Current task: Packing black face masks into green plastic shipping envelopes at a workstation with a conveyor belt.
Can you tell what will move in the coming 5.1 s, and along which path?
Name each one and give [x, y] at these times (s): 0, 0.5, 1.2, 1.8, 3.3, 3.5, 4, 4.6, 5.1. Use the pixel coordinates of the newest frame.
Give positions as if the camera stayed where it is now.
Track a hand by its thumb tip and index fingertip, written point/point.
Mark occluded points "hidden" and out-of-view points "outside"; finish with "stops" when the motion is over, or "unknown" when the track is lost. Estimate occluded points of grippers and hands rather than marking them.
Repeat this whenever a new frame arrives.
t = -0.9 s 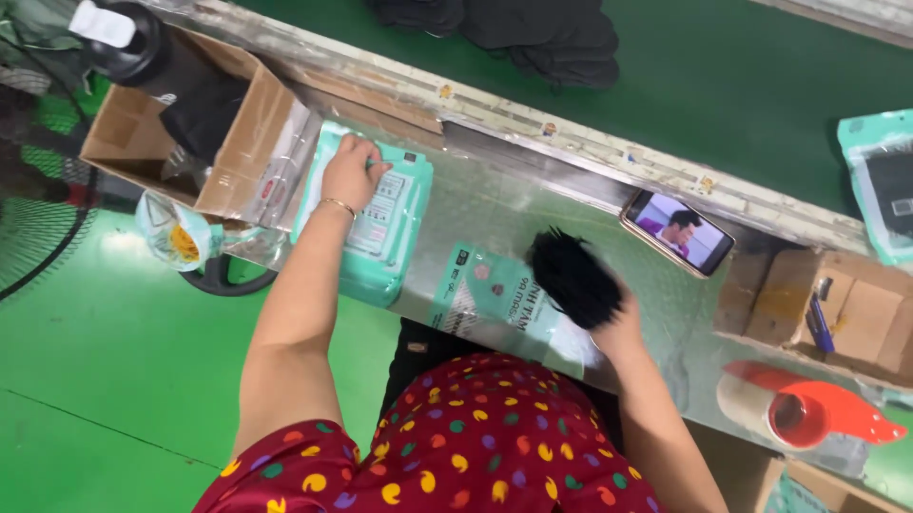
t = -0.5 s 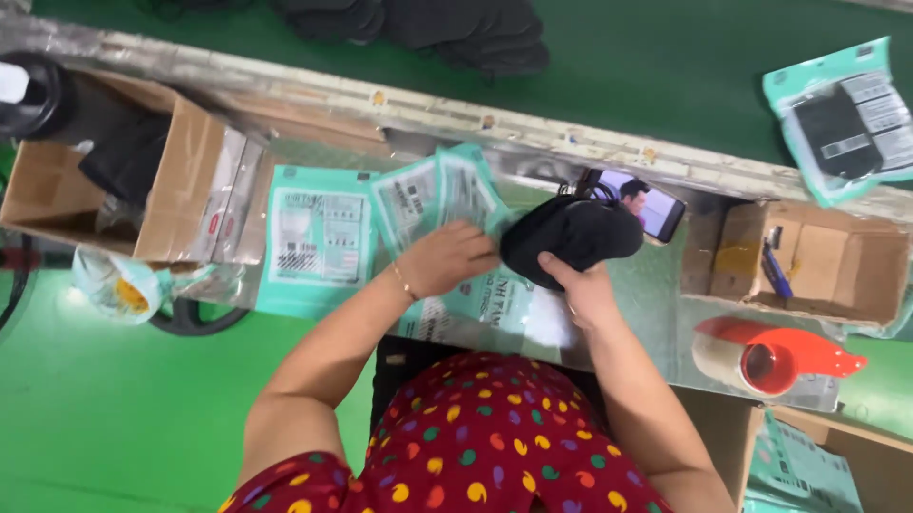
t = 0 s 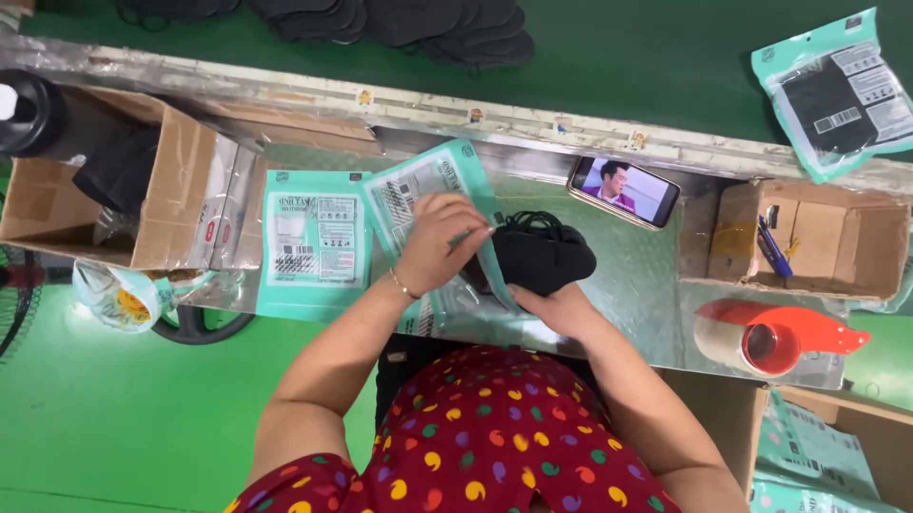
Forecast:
stack of black face masks: [531, 258] [494, 299] [500, 293] outside stops
green plastic envelope: [459, 249] [494, 284] [503, 287] outside stops
green plastic envelope: [418, 192] [418, 192] [418, 192] [418, 192] [484, 202] [519, 218] [492, 237] [486, 274] [497, 289]
stack of black face masks: [456, 29] [456, 29] [456, 29] [436, 12] [585, 275] [614, 254] [572, 286] [545, 273] [533, 278]
left hand: [485, 233]/[482, 223] [529, 244]/[525, 239] [525, 258]/[511, 249] [470, 58]/[462, 10] [508, 248]/[514, 242] [516, 283]/[528, 278] [530, 237]/[523, 229] [518, 239]/[516, 238] [532, 253]/[530, 251]
right hand: [515, 287]/[516, 254] [519, 302]/[514, 293] [543, 277]/[554, 277] [606, 265]/[602, 248] [561, 297]/[573, 273] [575, 269]/[579, 251] [528, 300]/[541, 266] [540, 302]/[538, 282] [544, 317]/[537, 307]

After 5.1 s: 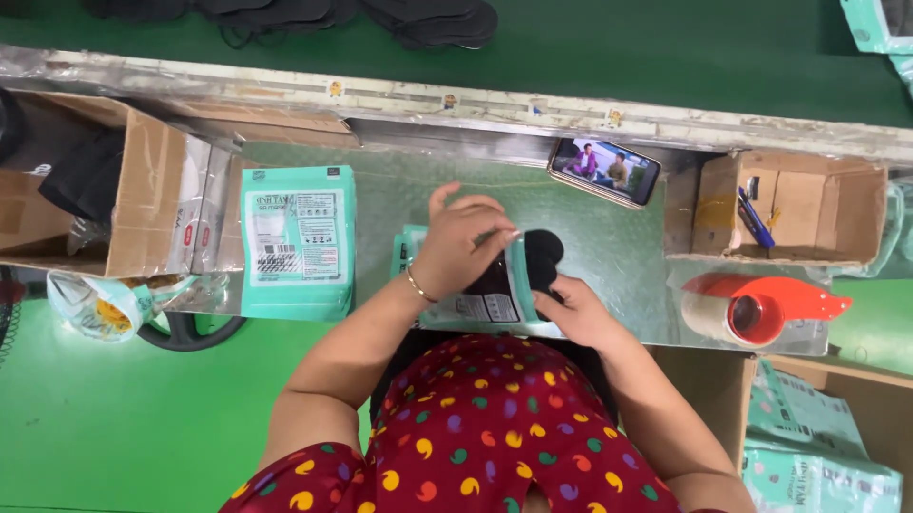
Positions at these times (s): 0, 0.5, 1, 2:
green plastic envelope: [478, 282] [495, 266] [500, 289] [732, 9]
stack of black face masks: [516, 266] [495, 269] [497, 295] [731, 23]
stack of black face masks: [432, 21] [432, 21] [432, 21] [516, 126]
left hand: [513, 242]/[511, 240] [508, 221]/[503, 214] [523, 265]/[521, 256] [477, 143]/[497, 114]
right hand: [530, 305]/[523, 296] [531, 291]/[531, 266] [534, 273]/[533, 263] [558, 253]/[602, 197]

